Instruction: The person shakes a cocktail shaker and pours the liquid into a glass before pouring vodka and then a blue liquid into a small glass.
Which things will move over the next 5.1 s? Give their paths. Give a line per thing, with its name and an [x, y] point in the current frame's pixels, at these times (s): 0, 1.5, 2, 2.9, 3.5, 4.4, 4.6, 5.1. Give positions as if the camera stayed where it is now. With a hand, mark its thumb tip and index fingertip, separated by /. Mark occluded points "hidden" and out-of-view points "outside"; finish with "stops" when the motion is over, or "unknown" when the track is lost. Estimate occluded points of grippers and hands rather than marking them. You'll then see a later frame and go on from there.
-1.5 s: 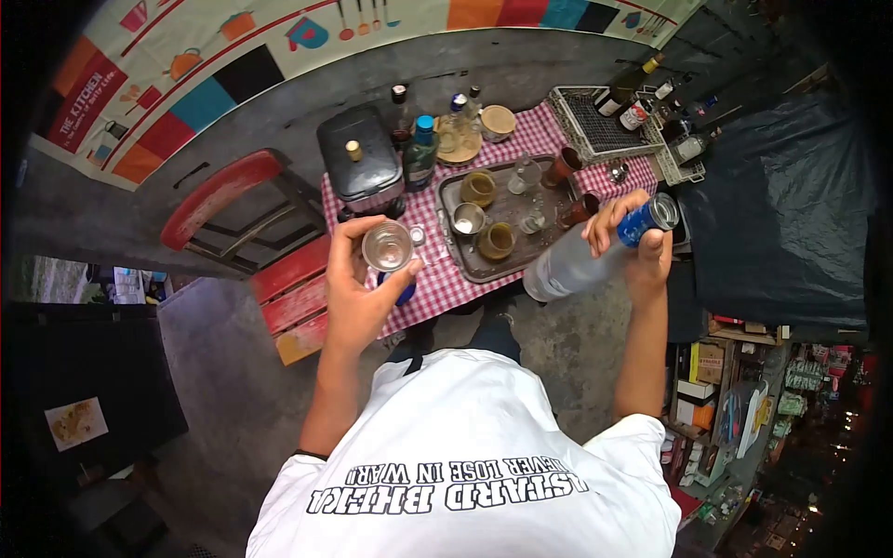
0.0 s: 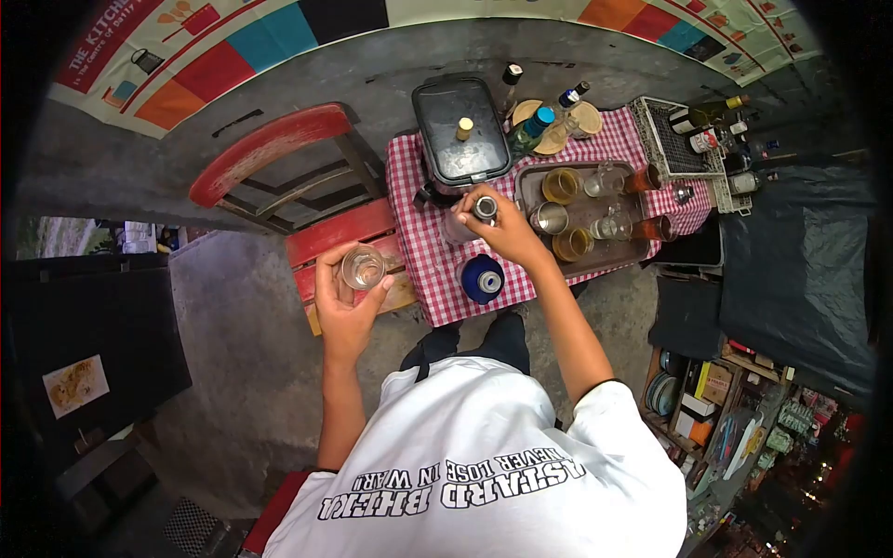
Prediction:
small clear shot glass: [363, 268] [560, 254] [546, 230] [570, 212] [564, 299] [407, 336] [393, 331] [379, 328]
left hand: [390, 281]/[355, 244] [578, 258]/[554, 237] [560, 234]/[539, 216] [577, 224]/[566, 192] [582, 302]/[560, 278] [430, 345]/[400, 307] [412, 340]/[389, 301] [396, 339]/[375, 295]
right hand: [457, 218]/[463, 209] [596, 285]/[590, 252] [589, 293]/[586, 260] unknown

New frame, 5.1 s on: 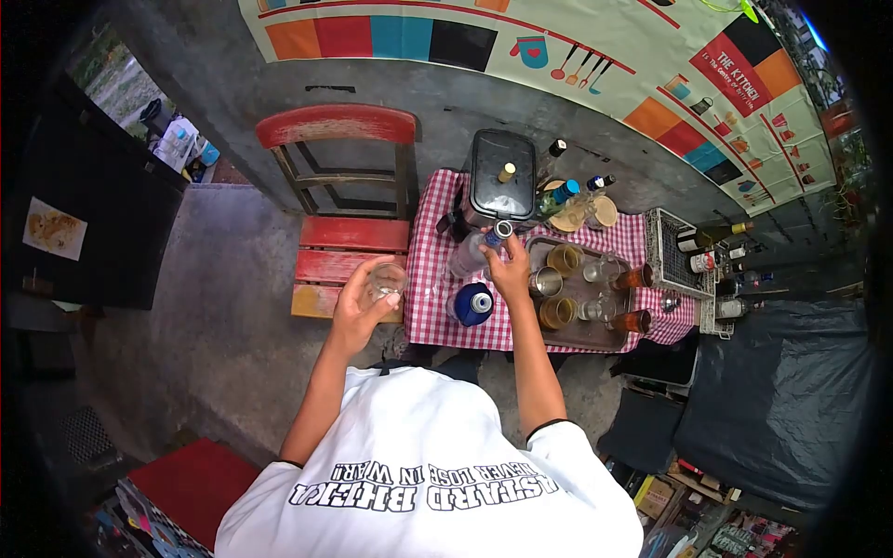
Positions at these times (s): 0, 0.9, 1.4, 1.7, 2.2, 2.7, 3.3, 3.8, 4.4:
small clear shot glass: [385, 285] [382, 264] [448, 257] [563, 290] [630, 336] [648, 345] stops
frosted vodka bottle with blue neck: [476, 250] [529, 239] [629, 273] [658, 320] [680, 345] [689, 356] [697, 363] [702, 365] [706, 363]
left hand: [397, 297]/[393, 258] [397, 278]/[387, 235] [461, 280]/[450, 228] [567, 321]/[571, 261] [628, 363]/[643, 317] [650, 367]/[655, 329] [653, 371]/[659, 334] [647, 370]/[658, 333] [654, 366]/[661, 330]
right hand: [481, 246]/[487, 229] [565, 209]/[560, 199] [641, 233]/[638, 225] [640, 312]/[645, 279] [663, 363]/[667, 336] [672, 370]/[678, 350] [675, 375]/[682, 354] stops

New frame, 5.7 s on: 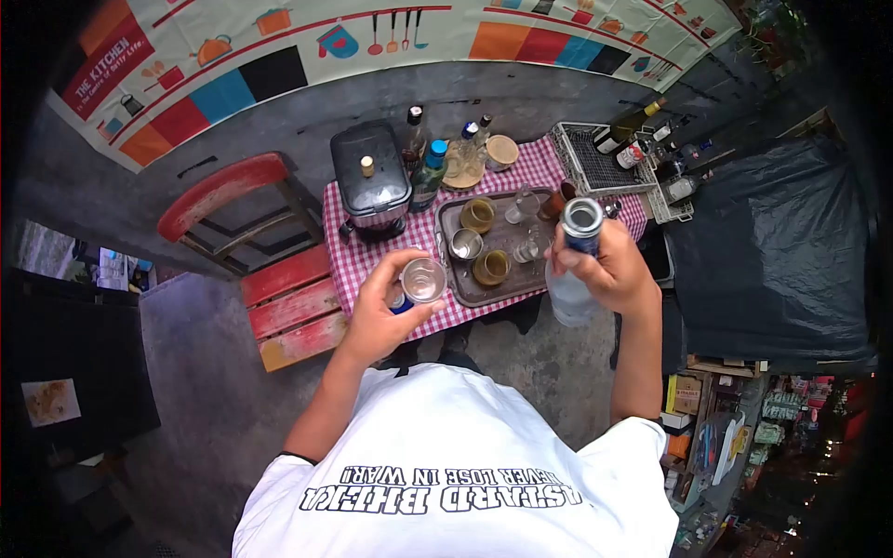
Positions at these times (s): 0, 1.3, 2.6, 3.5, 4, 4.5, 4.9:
small clear shot glass: [423, 280] [296, 296] [482, 282] [462, 256] [471, 244] [475, 248] [434, 327]
frosted vodka bottle with blue neck: [573, 278] [380, 249] stops
left hand: [440, 309]/[426, 257] [314, 312]/[293, 277] [500, 296]/[480, 263] [477, 264]/[458, 247] [477, 251]/[462, 231] [483, 260]/[466, 239] [451, 336]/[430, 317]
right hand: [552, 259]/[555, 243] [365, 238]/[366, 224] [523, 295]/[519, 269] [516, 318]/[510, 285] [517, 317]/[509, 285] [515, 319]/[509, 285] [527, 307]/[522, 283]

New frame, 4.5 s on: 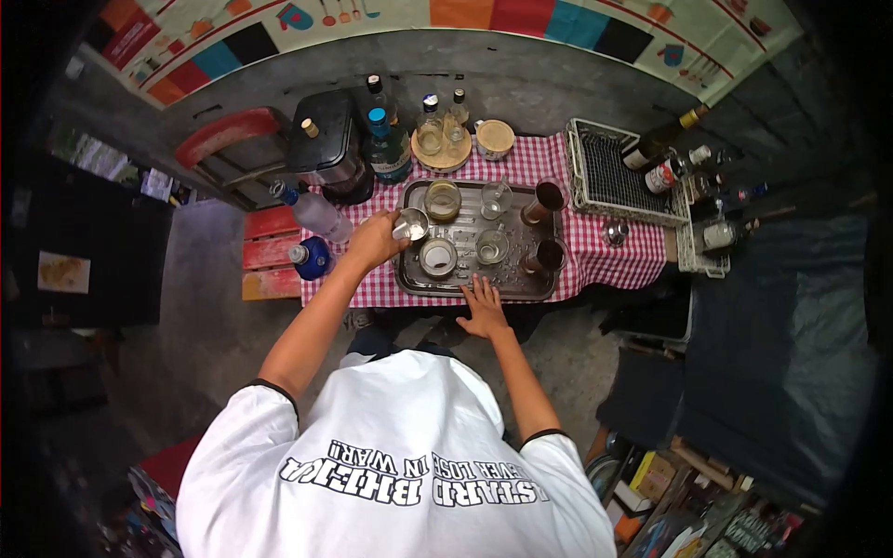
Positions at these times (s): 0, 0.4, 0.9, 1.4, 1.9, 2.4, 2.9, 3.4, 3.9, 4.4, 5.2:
small clear shot glass: [403, 227] [339, 296] [295, 299] [287, 277] [268, 266] [284, 253] [295, 229] [349, 262] [377, 273] [389, 284] [403, 298]
dark blue liquor bottle: [313, 257] [313, 257] [313, 257] [314, 260] [321, 259] [322, 233] [373, 245] [465, 282] [489, 295] [505, 307] [517, 329]
left hand: [407, 242]/[398, 216] [352, 310]/[340, 285] [305, 306]/[294, 287] [295, 286]/[291, 266] [278, 278]/[275, 255] [294, 271]/[291, 240] [314, 259]/[304, 202] [367, 300]/[357, 232] [394, 312]/[386, 244] [405, 321]/[400, 254] [418, 333]/[416, 271]
right hand: [457, 322]/[462, 284] [467, 313]/[475, 285] [362, 303]/[362, 263] [324, 282]/[331, 251] [326, 282]/[336, 257] [335, 282]/[353, 240] [419, 315]/[436, 235] [511, 328]/[527, 264] [536, 329]/[552, 272] [561, 338]/[578, 282] [577, 355]/[594, 301]

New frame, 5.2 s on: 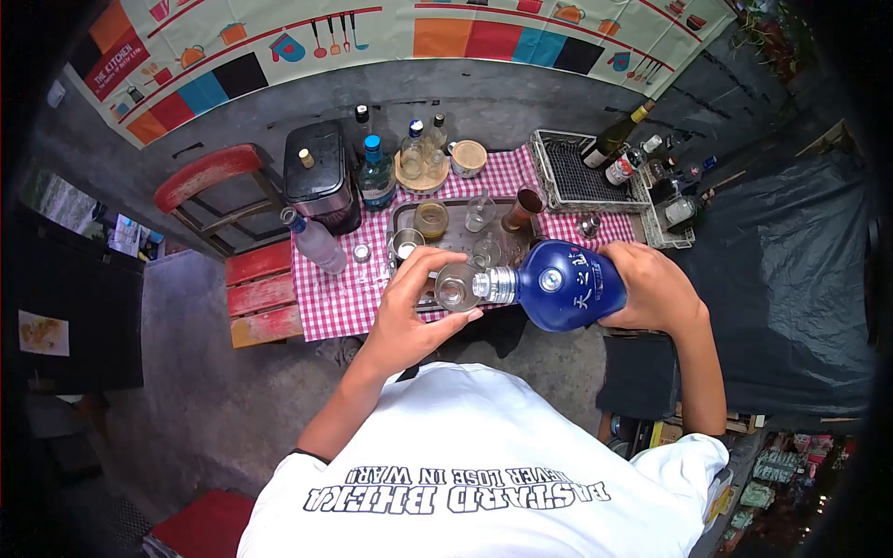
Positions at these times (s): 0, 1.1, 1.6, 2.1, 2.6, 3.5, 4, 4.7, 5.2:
small clear shot glass: [456, 287] [470, 295] [454, 307] [447, 318] [449, 322] [445, 315] [375, 287] [300, 254] [283, 245]
dark blue liquor bottle: [565, 286] [570, 334] [542, 366] [528, 389] [528, 396] [508, 384] [446, 337] [372, 274] [363, 262]
left hand: [473, 317]/[466, 262] [475, 330]/[489, 277] [452, 343]/[474, 292] [443, 352]/[470, 304] [444, 356]/[473, 308] [442, 352]/[469, 302] [376, 318]/[393, 271] [303, 280]/[311, 240] [288, 271]/[295, 231]
right hand: [601, 311]/[606, 264] [597, 380]/[619, 341] [566, 419]/[597, 382] [552, 444]/[585, 404] [548, 450]/[584, 411] [505, 423]/[540, 386] [427, 363]/[461, 344] [360, 296]/[385, 281] [355, 284]/[380, 267]

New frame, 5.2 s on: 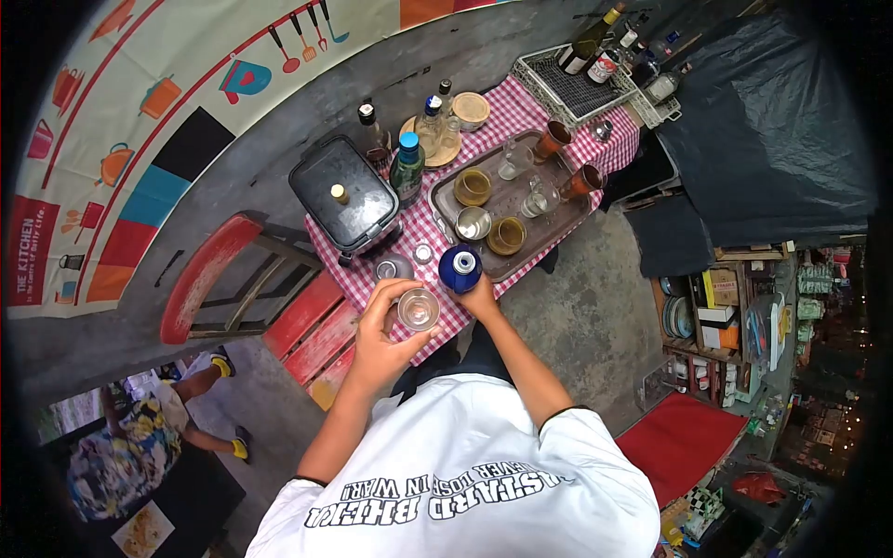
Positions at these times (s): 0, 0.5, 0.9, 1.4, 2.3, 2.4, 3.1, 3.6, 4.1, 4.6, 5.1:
small clear shot glass: [416, 310] [395, 315] [369, 333] [364, 356] [538, 255] [531, 251] [474, 241] [468, 220] [505, 269] [460, 338] [415, 345]
dark blue liquor bottle: [460, 268] [462, 281] [457, 277] [445, 274] stops
left hand: [440, 332]/[420, 287] [419, 335]/[396, 291] [396, 348]/[365, 309] [393, 360]/[352, 332] [558, 259]/[527, 239] [550, 254]/[514, 237] [489, 234]/[460, 235] [481, 216]/[448, 217] [526, 263]/[494, 257] [477, 331]/[449, 327] [434, 343]/[407, 332]
right hand: [445, 289]/[458, 260] [448, 295]/[458, 269] [443, 294]/[452, 268] [451, 296]/[446, 272] [554, 244]/[530, 219] [555, 248]/[531, 223] [557, 265]/[533, 237] [554, 266]/[533, 237] [556, 252]/[541, 230] [505, 294]/[477, 265] [453, 296]/[439, 260]

